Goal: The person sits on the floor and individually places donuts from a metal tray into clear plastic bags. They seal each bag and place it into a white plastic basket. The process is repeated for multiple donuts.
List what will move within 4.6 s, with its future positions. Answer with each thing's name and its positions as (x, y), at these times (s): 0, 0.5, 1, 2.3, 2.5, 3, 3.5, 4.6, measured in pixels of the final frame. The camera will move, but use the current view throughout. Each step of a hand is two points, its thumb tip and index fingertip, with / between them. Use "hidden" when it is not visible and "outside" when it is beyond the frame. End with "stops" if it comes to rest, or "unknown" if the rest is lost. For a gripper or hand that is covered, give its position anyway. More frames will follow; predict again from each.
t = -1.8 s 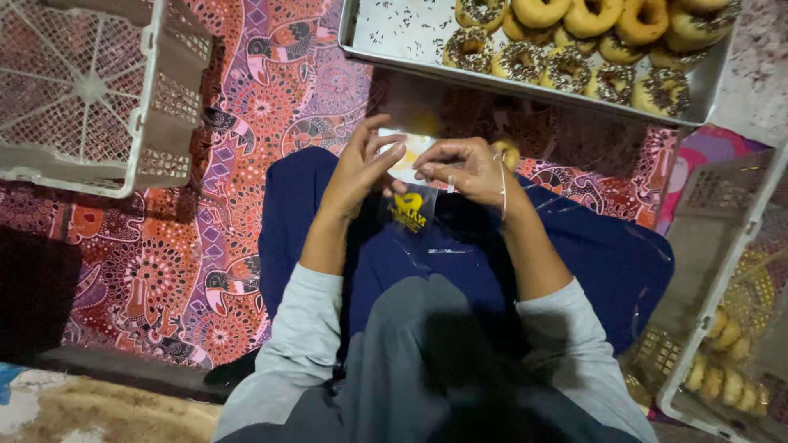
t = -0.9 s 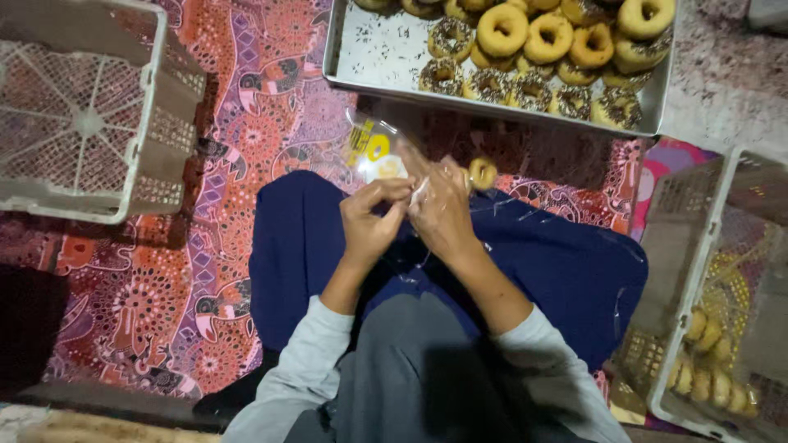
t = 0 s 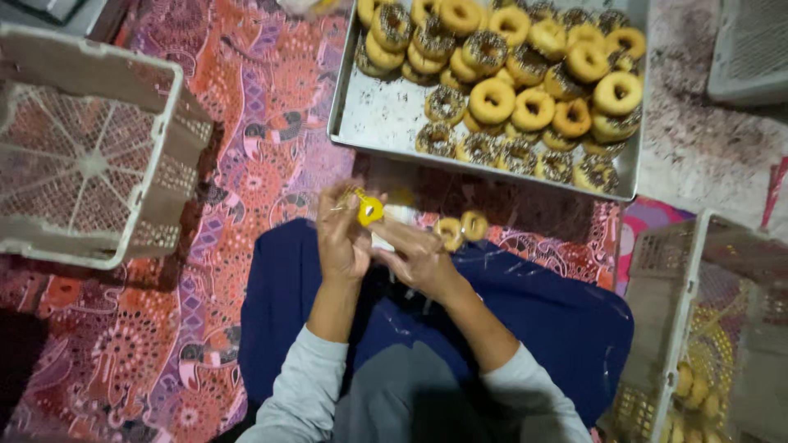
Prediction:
clear plastic bag with yellow logo: (369, 212) (346, 183) (329, 157) (331, 300) (330, 291) (339, 287) (316, 286) (397, 259)
chocolate sprinkle donut: (491, 101) (492, 108) (351, 173) (310, 330) (308, 324) (318, 316) (313, 301) (406, 252)
left hand: (354, 200)/(348, 185) (305, 160)/(331, 156) (268, 158)/(294, 121) (314, 270)/(313, 265) (313, 268)/(318, 260) (314, 269)/(317, 262) (290, 282)/(296, 267) (377, 268)/(377, 267)
right hand: (385, 256)/(383, 227) (468, 114)/(508, 74) (360, 211)/(385, 166) (330, 298)/(331, 291) (337, 288)/(325, 275) (378, 247)/(381, 217) (340, 287)/(330, 272) (404, 248)/(404, 243)

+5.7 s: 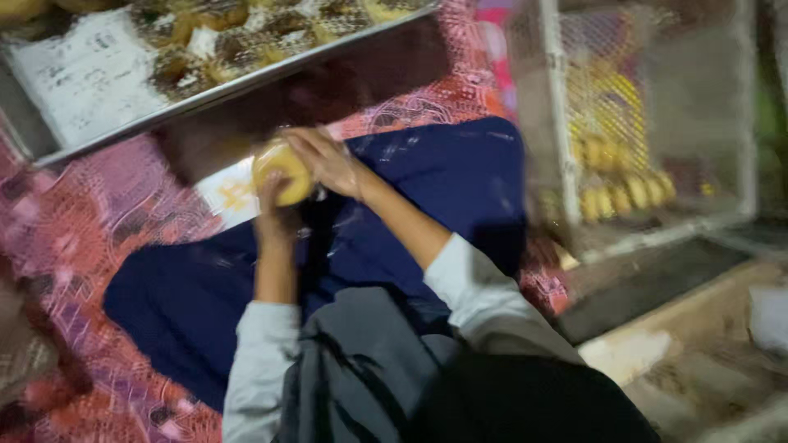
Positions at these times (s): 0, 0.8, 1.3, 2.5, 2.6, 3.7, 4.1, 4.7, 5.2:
clear plastic bag with yellow logo: (281, 172) (681, 135) hidden hidden hidden hidden hidden hidden hidden
chocolate sprinkle donut: (281, 172) (681, 135) hidden hidden hidden hidden hidden hidden hidden
clear plastic bag with yellow logo: hidden hidden hidden hidden hidden (259, 168) (267, 175) (269, 203) (250, 223)
left hand: (274, 173)/(275, 157) (375, 183)/(370, 166) (361, 194)/(359, 182) (359, 187)/(354, 179) (358, 186)/(353, 179) (264, 165)/(249, 158) (248, 158)/(225, 146) (240, 203)/(239, 201) (220, 244)/(207, 241)
right hand: (296, 151)/(284, 136) (669, 133)/(726, 122) (571, 150)/(572, 146) (587, 141)/(578, 152) (567, 156)/(563, 168) (676, 115)/(704, 89) (424, 239)/(422, 220) (255, 169)/(255, 158) (277, 194)/(266, 178)

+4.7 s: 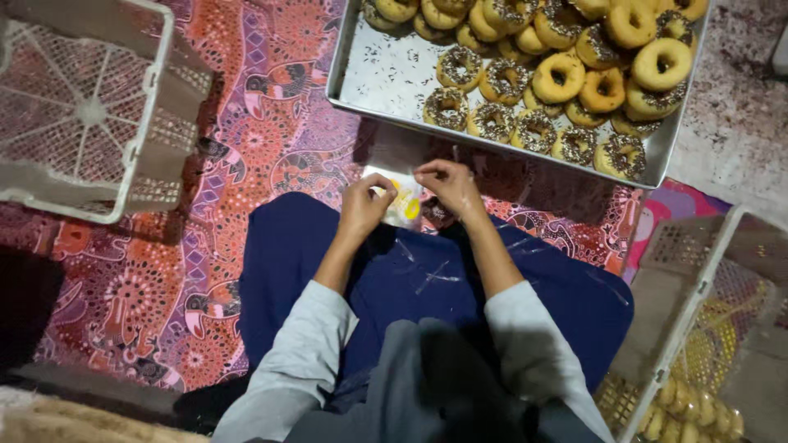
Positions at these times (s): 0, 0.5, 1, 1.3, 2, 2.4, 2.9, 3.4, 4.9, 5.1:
clear plastic bag with yellow logo: (406, 203) (400, 210) (399, 260) (381, 204) (371, 190) (331, 155) (325, 146) (346, 167) (310, 271) (316, 286)
chocolate sprinkle donut: (446, 108) (446, 108) (446, 108) (446, 108) (446, 108) (446, 108) (401, 83) (361, 178) (314, 279) (315, 278)
left hand: (392, 189)/(390, 187) (369, 208)/(361, 199) (391, 220)/(392, 218) (374, 208)/(370, 203) (358, 190)/(344, 162) (296, 138)/(317, 138) (293, 145)/(311, 131) (333, 170)/(366, 136) (300, 252)/(303, 246) (311, 257)/(311, 245)
right hand: (417, 173)/(418, 165) (436, 204)/(433, 187) (420, 228)/(414, 210) (421, 229)/(422, 202) (386, 236)/(378, 207) (467, 63)/(497, 51) (398, 112)/(423, 73) (363, 203)/(376, 159) (341, 247)/(335, 231) (316, 268)/(299, 244)

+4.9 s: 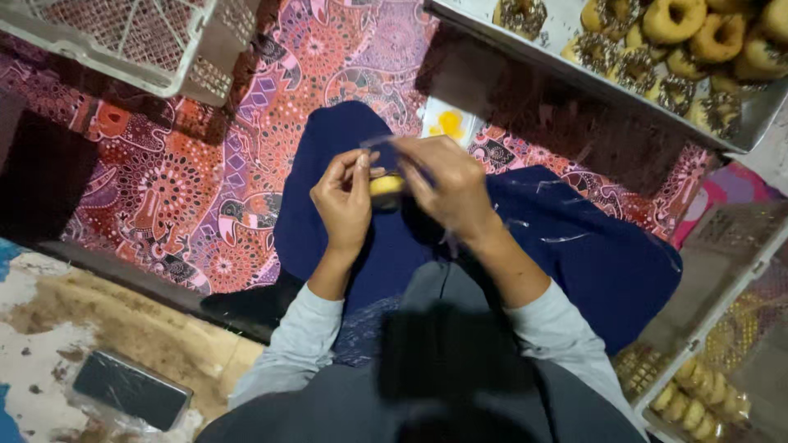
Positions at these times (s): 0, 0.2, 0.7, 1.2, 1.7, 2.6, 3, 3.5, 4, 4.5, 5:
clear plastic bag with yellow logo: (385, 176) (388, 193) (389, 171) (381, 177) (382, 169) (512, 152) stops
chocolate sprinkle donut: (385, 187) (385, 187) (385, 188) (383, 192) (384, 177) (511, 153) stops
clear plastic bag with yellow logo: hidden hidden hidden hidden hidden (442, 153) (444, 147) (466, 107) (422, 110) (394, 91) (425, 96)
chocolate sprinkle donut: (520, 15) (520, 15) (520, 15) (520, 15) (520, 15) (520, 15) (520, 15) (520, 15) (520, 15) (513, 33) (493, 113)
left hand: (364, 165)/(367, 160) (373, 173)/(374, 161) (346, 168)/(351, 159) (320, 178)/(353, 174) (339, 184)/(342, 192) (432, 134)/(435, 128) (437, 135)/(442, 125) (445, 96)/(446, 84) (428, 108)/(421, 97) (401, 72)/(394, 54) (409, 72)/(419, 52)
right hand: (413, 164)/(414, 143) (381, 181)/(373, 149) (398, 216)/(406, 195) (394, 175)/(387, 162) (400, 168)/(400, 172) (502, 149)/(525, 149) (474, 117)/(489, 135) (495, 116)/(509, 95) (442, 155)/(438, 131) (506, 66)/(521, 10) (471, 140)/(493, 105)

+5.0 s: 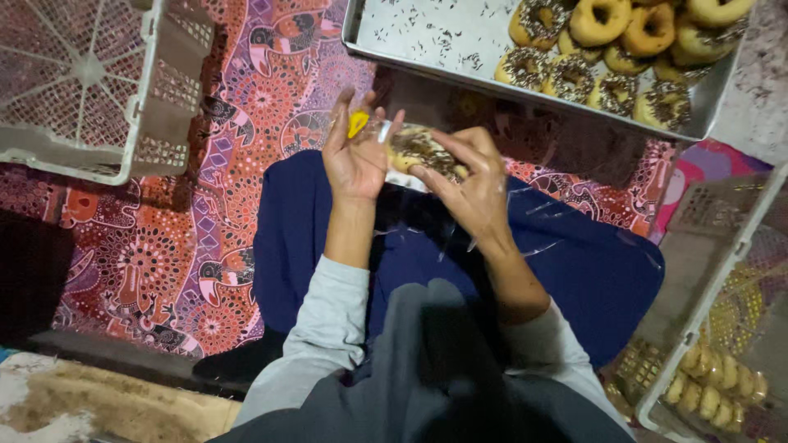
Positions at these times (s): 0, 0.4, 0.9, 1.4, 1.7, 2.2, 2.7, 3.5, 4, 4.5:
clear plastic bag with yellow logo: (367, 127) (379, 143) (399, 127) (372, 218) (334, 235) (330, 236) (346, 237) (338, 229) (313, 186) (438, 167)
chocolate sprinkle donut: (421, 153) (398, 170) (408, 150) (371, 226) (330, 254) (335, 254) (354, 247) (342, 238) (313, 182) (438, 167)
left hand: (342, 110)/(349, 86) (361, 135)/(369, 92) (417, 200)/(393, 182) (350, 227)/(353, 221) (310, 221)/(316, 217) (307, 232)/(311, 220) (299, 229)/(324, 223) (305, 208)/(314, 215) (281, 216)/(290, 222) (402, 174)/(400, 159)
right hand: (413, 173)/(429, 134) (394, 196)/(407, 149) (412, 182)/(423, 134) (380, 229)/(369, 209) (331, 242)/(334, 236) (392, 211)/(387, 194) (357, 221)/(351, 212) (359, 219)/(356, 213) (355, 204)/(359, 204) (443, 149)/(446, 134)

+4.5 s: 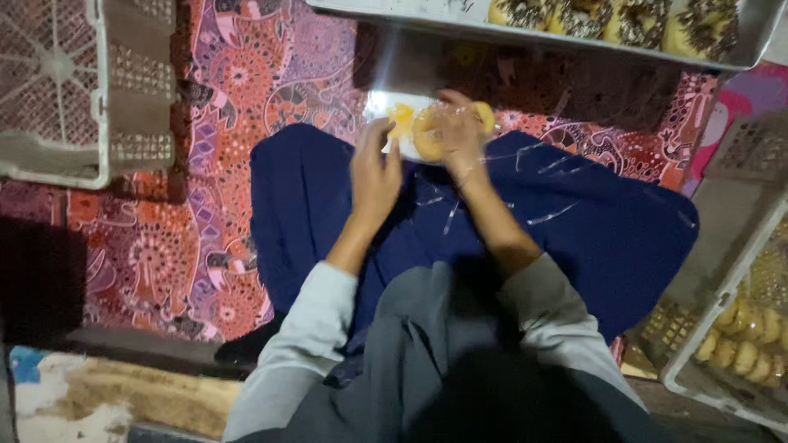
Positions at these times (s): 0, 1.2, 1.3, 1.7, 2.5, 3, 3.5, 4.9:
clear plastic bag with yellow logo: (433, 132) (468, 145) stops
chocolate sprinkle donut: (433, 132) (468, 145) stops
clear plastic bag with yellow logo: hidden (391, 145) (386, 157) (378, 190) (407, 186) (377, 83) (300, 69) (314, 264)
chocolate sprinkle donut: hidden outside outside outside outside outside outside (263, 367)
left hand: (392, 145)/(388, 128) (370, 139)/(371, 119) (364, 145)/(363, 123) (337, 175)/(318, 133) (394, 184)/(394, 174) (335, 61)/(335, 56) (241, 66)/(272, 51) (293, 233)/(304, 223)
right hand: (437, 110)/(440, 92) (409, 172)/(403, 118) (404, 207)/(400, 151) (411, 170)/(408, 161) (417, 205)/(408, 174) outside outside (307, 258)/(303, 246)

